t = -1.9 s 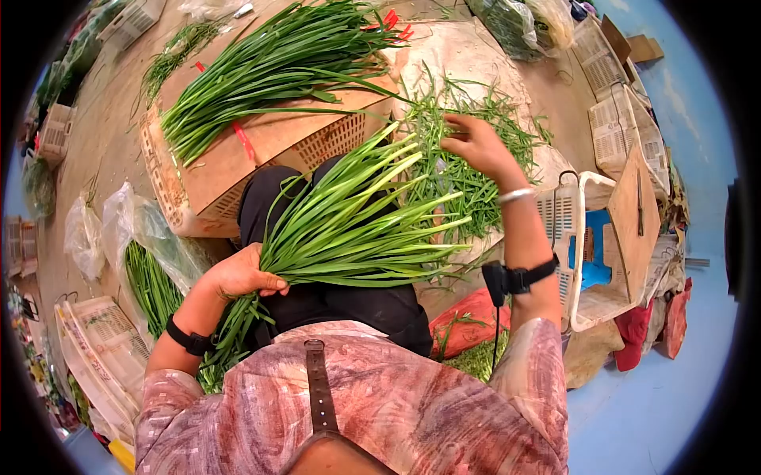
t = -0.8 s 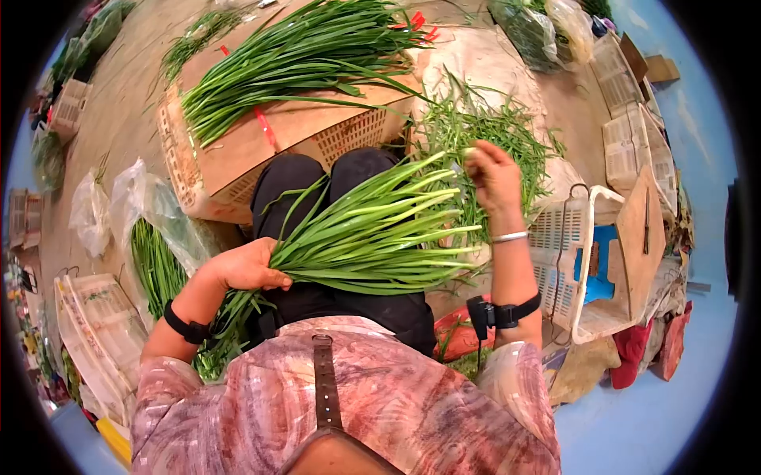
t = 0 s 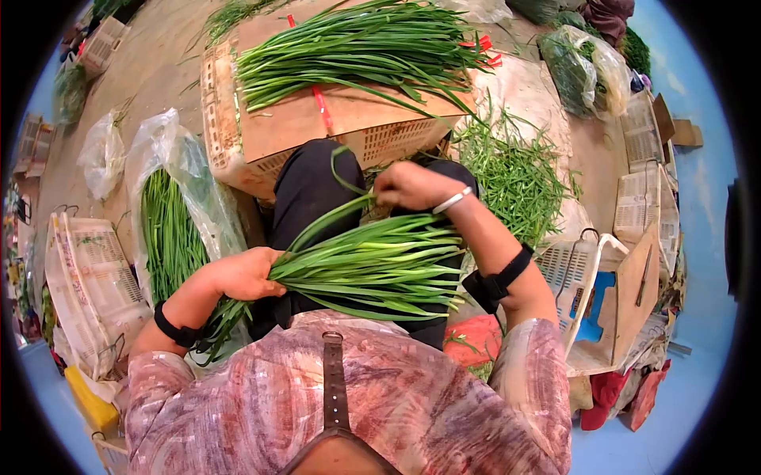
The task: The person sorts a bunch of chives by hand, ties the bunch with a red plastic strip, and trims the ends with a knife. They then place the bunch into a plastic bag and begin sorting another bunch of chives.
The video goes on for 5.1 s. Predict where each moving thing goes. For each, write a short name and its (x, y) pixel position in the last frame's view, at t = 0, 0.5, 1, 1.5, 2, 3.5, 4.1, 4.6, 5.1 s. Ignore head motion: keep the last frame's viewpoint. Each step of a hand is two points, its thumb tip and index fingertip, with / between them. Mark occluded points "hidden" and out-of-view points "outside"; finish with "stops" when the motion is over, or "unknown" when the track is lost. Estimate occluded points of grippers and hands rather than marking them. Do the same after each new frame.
small bunch of green chives: (351, 264) (360, 242) (363, 218) (415, 191) (366, 230) (355, 243) (338, 231) (376, 151) (493, 145)
left hand: (286, 289)/(307, 271) (295, 277)/(305, 267) (296, 252)/(310, 240) (320, 181)/(373, 169) (298, 220)/(336, 210) (296, 217)/(318, 200) (291, 195)/(310, 176) (359, 106)/(394, 87) (410, 174)/(440, 182)
right hand: (381, 199)/(380, 196) (483, 185)/(474, 174) (481, 188)/(478, 169) (536, 227)/(533, 203) (488, 266)/(486, 261) (454, 200)/(447, 199) (477, 247)/(500, 208) (377, 193)/(382, 155) (514, 130)/(471, 81)

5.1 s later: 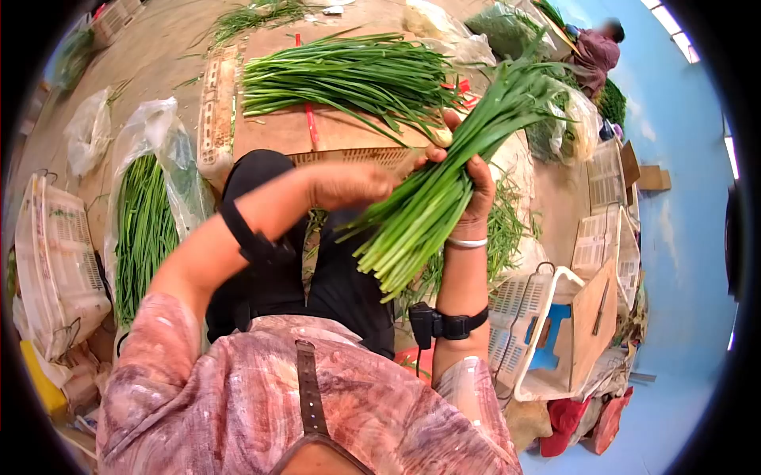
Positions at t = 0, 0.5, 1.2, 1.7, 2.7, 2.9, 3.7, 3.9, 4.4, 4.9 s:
small bunch of green chives: (458, 166) (335, 107) (330, 93) (337, 105) (338, 106) (338, 108) (348, 114) (351, 116) (355, 118) (349, 119)
left hand: (386, 183)/(409, 199) (316, 136)/(358, 144) (332, 151)/(359, 152) (338, 158)/(368, 154) (335, 141)/(377, 148) (336, 147)/(371, 149) (360, 168)/(377, 164) (368, 170)/(382, 168) (375, 176)/(383, 169) (359, 170)/(384, 159)
right hand: (476, 154)/(446, 114) (373, 98)/(356, 112) (374, 112)/(359, 124) (375, 121)/(373, 130) (398, 119)/(390, 119) (424, 112)/(415, 111) (433, 137)/(440, 133) (388, 194)/(388, 195) (375, 185)/(382, 191) (580, 264)/(568, 273)

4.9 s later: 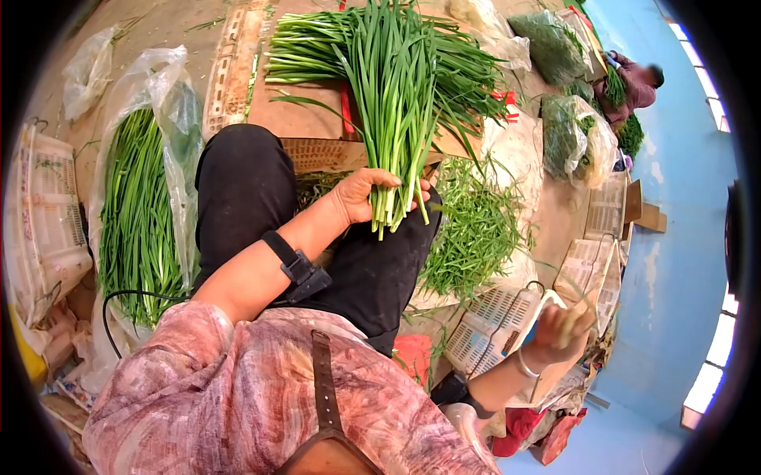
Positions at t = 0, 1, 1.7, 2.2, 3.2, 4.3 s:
small bunch of green chives: (395, 116) (399, 114) (398, 116) (400, 116) (399, 113) (409, 96)
left hand: (396, 179)/(423, 169) (399, 152)/(436, 158) (395, 156)/(437, 159) (397, 154)/(429, 159) (394, 157)/(431, 156) (382, 190)/(392, 174)
right hand: (585, 331)/(572, 334) (420, 219)/(434, 208) (583, 279)/(580, 270) (420, 201)/(430, 195) (576, 269)/(573, 269) (364, 140)/(385, 122)

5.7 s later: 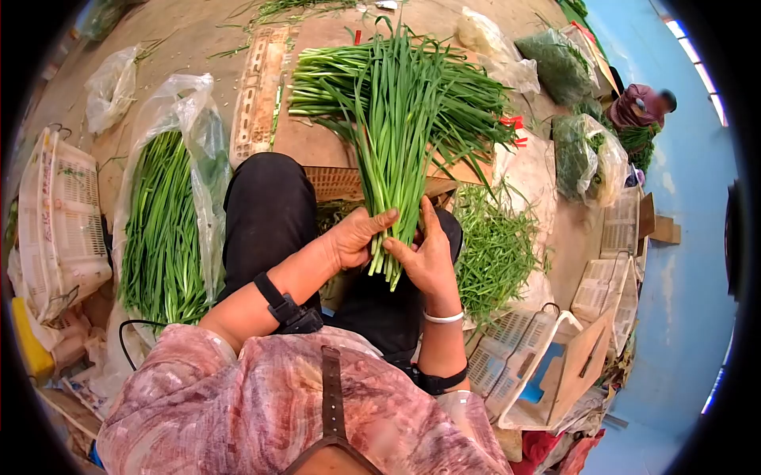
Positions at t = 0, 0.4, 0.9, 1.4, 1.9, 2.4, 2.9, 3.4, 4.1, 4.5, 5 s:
small bunch of green chives: (395, 154) (397, 152) (408, 153) (445, 14) (507, 57) (527, 193) (500, 219) (500, 222) (516, 248) (467, 256) (430, 268)
left hand: (399, 214)/(414, 205) (399, 216)/(414, 205) (396, 239)/(400, 236) (430, 82)/(421, 7) (487, 66)/(449, 20) (440, 232)/(461, 147) (418, 214)/(427, 207) (444, 250)/(455, 170) (450, 219)/(453, 209) (415, 221)/(419, 213) (392, 237)/(395, 231)
right hand: (387, 236)/(423, 194) (384, 238)/(433, 197) (403, 180)/(378, 166) (374, 80)/(382, 57) (408, 75)/(429, 53) (496, 192)/(510, 146) (496, 222)/(499, 176) (497, 220)/(502, 183) (547, 290)/(546, 281) (503, 324)/(509, 323) (444, 303)/(497, 239)

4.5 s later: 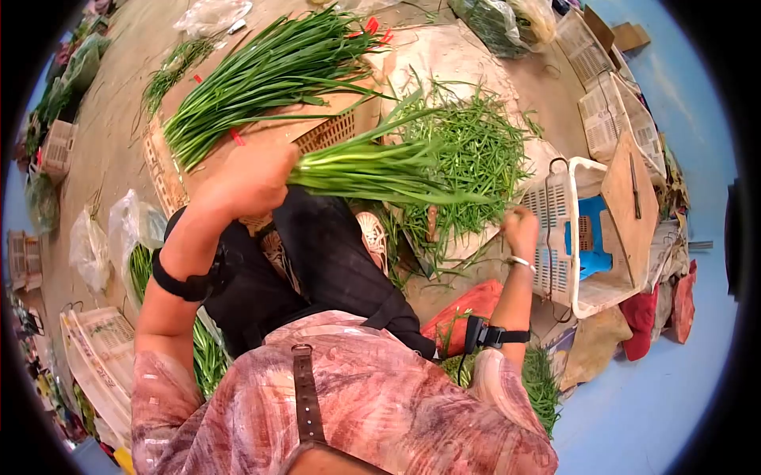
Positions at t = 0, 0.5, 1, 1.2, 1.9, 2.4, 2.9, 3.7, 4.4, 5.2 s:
small bunch of green chives: (363, 170) (336, 206) (256, 196) (256, 56) (205, 86) (210, 82) hidden hidden hidden hidden
large bundle of green chives: (268, 77) (268, 77) (268, 77) (268, 77) (266, 101) (270, 96) (273, 96) (268, 96) (271, 93) (273, 88)
red plastic strip: (235, 135) (235, 135) (235, 135) (235, 135) (235, 135) (235, 135) (235, 135) (251, 139) (231, 136) (225, 134)
left hand: (279, 178)/(284, 169) (281, 204)/(279, 198) (220, 218)/(214, 181) (197, 137)/(157, 81) (197, 118)/(190, 95) (215, 125)/(180, 86) (210, 127)/(188, 96) (214, 131)/(195, 100) (213, 127)/(187, 85) (213, 127)/(200, 92)
right hand: (504, 210)/(513, 206) (329, 231)/(336, 134) (294, 204)/(272, 174) (289, 54)/(276, 35) (207, 85)/(200, 80) (213, 89)/(207, 85) (201, 90)/(211, 88) (199, 80)/(203, 74) (197, 91)/(196, 91) (213, 140)/(210, 139)

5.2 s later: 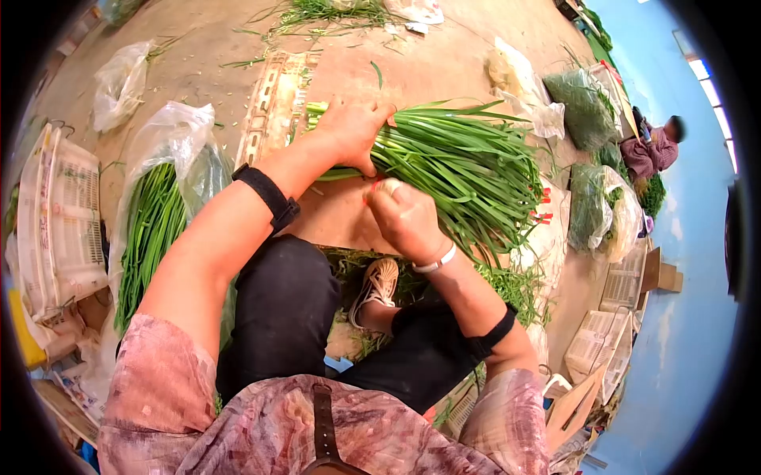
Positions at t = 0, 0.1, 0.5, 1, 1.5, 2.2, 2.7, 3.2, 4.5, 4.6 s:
large bundle of green chives: (428, 154) (429, 149) (428, 150) (420, 166) (424, 165) (427, 167) (439, 172) (441, 176) (438, 170) (437, 170)
red plastic strip: (376, 186) (375, 164) (389, 142) (381, 152) (373, 160) (370, 141) (356, 141) (360, 169) (366, 129) (366, 130)
left hand: (370, 164)/(390, 110) (368, 163)/(392, 107) (366, 168)/(386, 112) (357, 179)/(372, 131) (390, 122)/(378, 136) (383, 114)/(373, 121) (377, 108)/(369, 120) (380, 121)/(369, 128) (382, 172)/(379, 164) (382, 166)/(380, 161)
right hand: (374, 202)/(375, 199) (380, 155)/(385, 154) (392, 123)/(396, 125) (386, 129)/(390, 134) (385, 126)/(389, 130) (368, 143)/(383, 122) (378, 133)/(385, 132) (385, 146)/(387, 142) (368, 128)/(365, 125) (369, 125)/(370, 120)

